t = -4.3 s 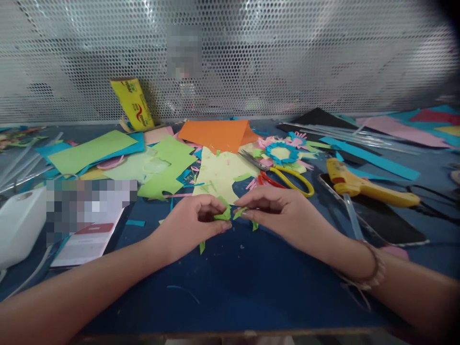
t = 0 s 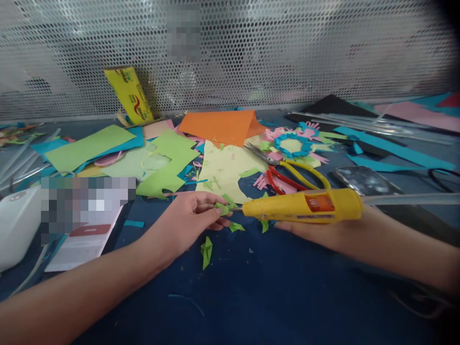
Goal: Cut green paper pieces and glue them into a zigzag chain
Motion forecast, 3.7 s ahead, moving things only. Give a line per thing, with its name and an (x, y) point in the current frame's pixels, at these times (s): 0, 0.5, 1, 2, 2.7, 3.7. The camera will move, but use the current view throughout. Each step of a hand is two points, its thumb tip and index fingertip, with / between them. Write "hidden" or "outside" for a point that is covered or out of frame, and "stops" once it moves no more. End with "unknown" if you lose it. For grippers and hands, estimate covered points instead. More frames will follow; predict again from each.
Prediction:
yellow hot glue gun: (309, 206) (313, 175) (300, 183) stops
folded green paper piece: (224, 208) (222, 201) (218, 196) (220, 201) (225, 209) (224, 209)
folded green paper piece: (236, 227) (236, 227) (236, 227) (239, 218) (240, 214) (238, 214)
left hand: (224, 210)/(228, 205) (221, 199)/(220, 197) (217, 194)/(215, 194) (220, 200)/(216, 199) (229, 212)/(227, 206) (233, 212)/(229, 210)
right hand: (284, 217)/(266, 215) (297, 181)/(289, 172) (247, 230)/(233, 214) (251, 216)/(250, 227) (246, 213)/(249, 229) (246, 212)/(252, 228)

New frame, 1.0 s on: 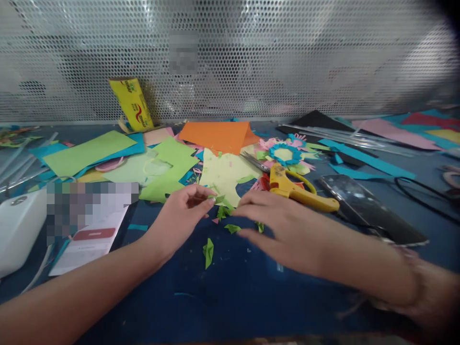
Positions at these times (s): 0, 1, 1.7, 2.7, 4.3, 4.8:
yellow hot glue gun: (293, 189) (293, 189) (293, 189) (293, 189) (290, 188) (311, 172)
folded green paper piece: (219, 200) (221, 205) (226, 212) (225, 212) (221, 203) (226, 230)
folded green paper piece: (232, 228) (238, 221) (239, 217) (237, 217) (227, 208) (233, 243)
left hand: (219, 198)/(216, 199) (222, 204)/(218, 203) (230, 214)/(228, 209) (234, 215)/(230, 213) (220, 204)/(217, 203) (230, 232)/(229, 226)
right hand: (246, 231)/(233, 216) (249, 218)/(248, 229) (244, 216)/(248, 231) (244, 215)/(250, 229) (289, 191)/(272, 180) unknown

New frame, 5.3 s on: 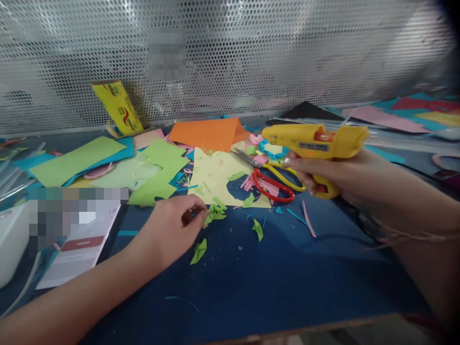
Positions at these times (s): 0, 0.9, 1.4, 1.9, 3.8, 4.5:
yellow hot glue gun: (318, 144) (293, 195) (277, 206) (277, 207) hidden (305, 181)
folded green paper piece: (207, 219) (208, 234) (212, 237) (213, 236) (209, 221) (212, 219)
folded green paper piece: (215, 215) (222, 227) (222, 233) (222, 232) (220, 224) (223, 218)
left hand: (208, 213)/(209, 219) (213, 224)/(211, 227) (211, 230)/(216, 231) (213, 230)/(222, 227) (208, 222)/(212, 229) (214, 216)/(215, 218)
right hand: (288, 160)/(300, 170) (275, 223)/(277, 225) (262, 228)/(269, 231) (262, 228)/(258, 223) unknown

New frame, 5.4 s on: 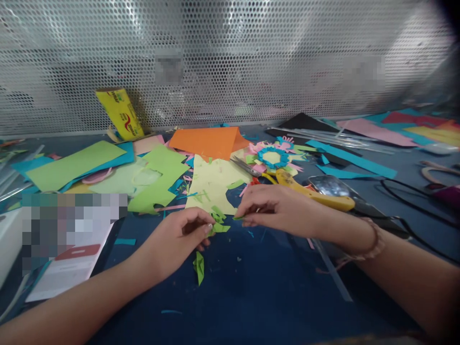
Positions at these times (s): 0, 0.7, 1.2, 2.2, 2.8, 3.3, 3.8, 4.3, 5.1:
folded green paper piece: (211, 230) (212, 228) (210, 225) (212, 218) (217, 221) stops
folded green paper piece: (221, 228) (222, 230) (221, 227) (219, 217) (222, 220) stops
folded green paper piece: (239, 218) (239, 221) (241, 224) (233, 215) (229, 219) (230, 218) (239, 212) (235, 216) hidden
left hand: (214, 226)/(214, 228) (214, 226)/(216, 227) (217, 226)/(216, 222) (219, 221)/(217, 216) (221, 223)/(218, 221) (223, 223)/(219, 222) (223, 223)/(218, 222) (225, 226)/(221, 223) (224, 227)/(221, 225)
right hand: (245, 219)/(239, 220) (241, 224)/(234, 214) (241, 224)/(233, 219) (233, 224)/(238, 212) (232, 225)/(235, 219) (233, 223)/(234, 216) (234, 225)/(227, 214) (230, 223)/(225, 215) (229, 219)/(223, 212)

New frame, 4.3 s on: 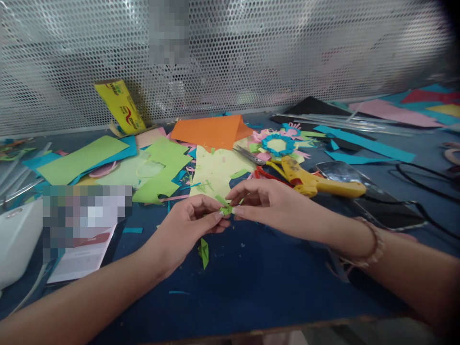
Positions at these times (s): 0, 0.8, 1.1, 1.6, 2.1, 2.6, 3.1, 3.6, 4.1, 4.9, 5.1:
folded green paper piece: (224, 210) (222, 209) (221, 209) (222, 221) (222, 213) (220, 213) (220, 213) (218, 210) (227, 213) (226, 212) (222, 211)
folded green paper piece: (238, 203) hidden hidden (236, 204) (239, 199) (238, 200) (238, 200) (238, 198) (239, 196) stops
left hand: (228, 213)/(224, 211) (227, 214)/(225, 213) (228, 214)/(224, 212) (218, 202)/(219, 199) (204, 194)/(203, 210) (212, 202)/(209, 210) (202, 201)/(190, 210) (213, 201)/(204, 208) (194, 184)/(181, 216) (231, 221)/(224, 213) (232, 221)/(221, 221)
right hand: (234, 211)/(228, 203) (232, 206)/(226, 200) (234, 210)/(227, 202) (241, 203)/(234, 196) (245, 198)/(238, 191) (243, 199)/(238, 192) (243, 198)/(238, 191) (243, 196)/(237, 189) (240, 192)/(236, 185) (235, 197)/(232, 189) (234, 199)/(231, 192)

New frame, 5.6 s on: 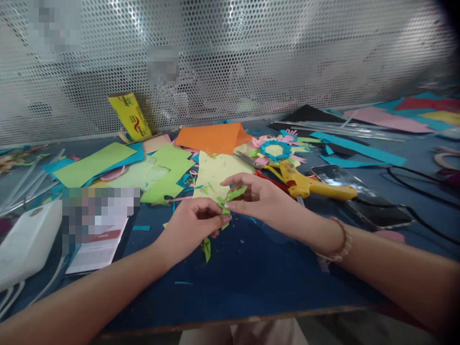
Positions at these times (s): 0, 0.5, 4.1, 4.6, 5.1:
yellow hot glue gun: (305, 184) (305, 184) (301, 155) (308, 162) (321, 174)
folded green paper piece: (225, 217) (226, 215) (200, 196) stops
folded green paper piece: (225, 205) (224, 204) (194, 191) (192, 188) (189, 188)
folded green paper piece: (236, 194) (236, 194) (190, 181) (188, 179) (185, 178)
left hand: (233, 219)/(225, 222) (234, 215)/(225, 221) (209, 195)/(200, 197) (204, 193)/(195, 195) (200, 191)/(194, 192)
right hand: (226, 205)/(223, 189) (225, 201)/(227, 193) (289, 167)/(297, 160) (276, 190)/(265, 190) (207, 244)/(210, 258)

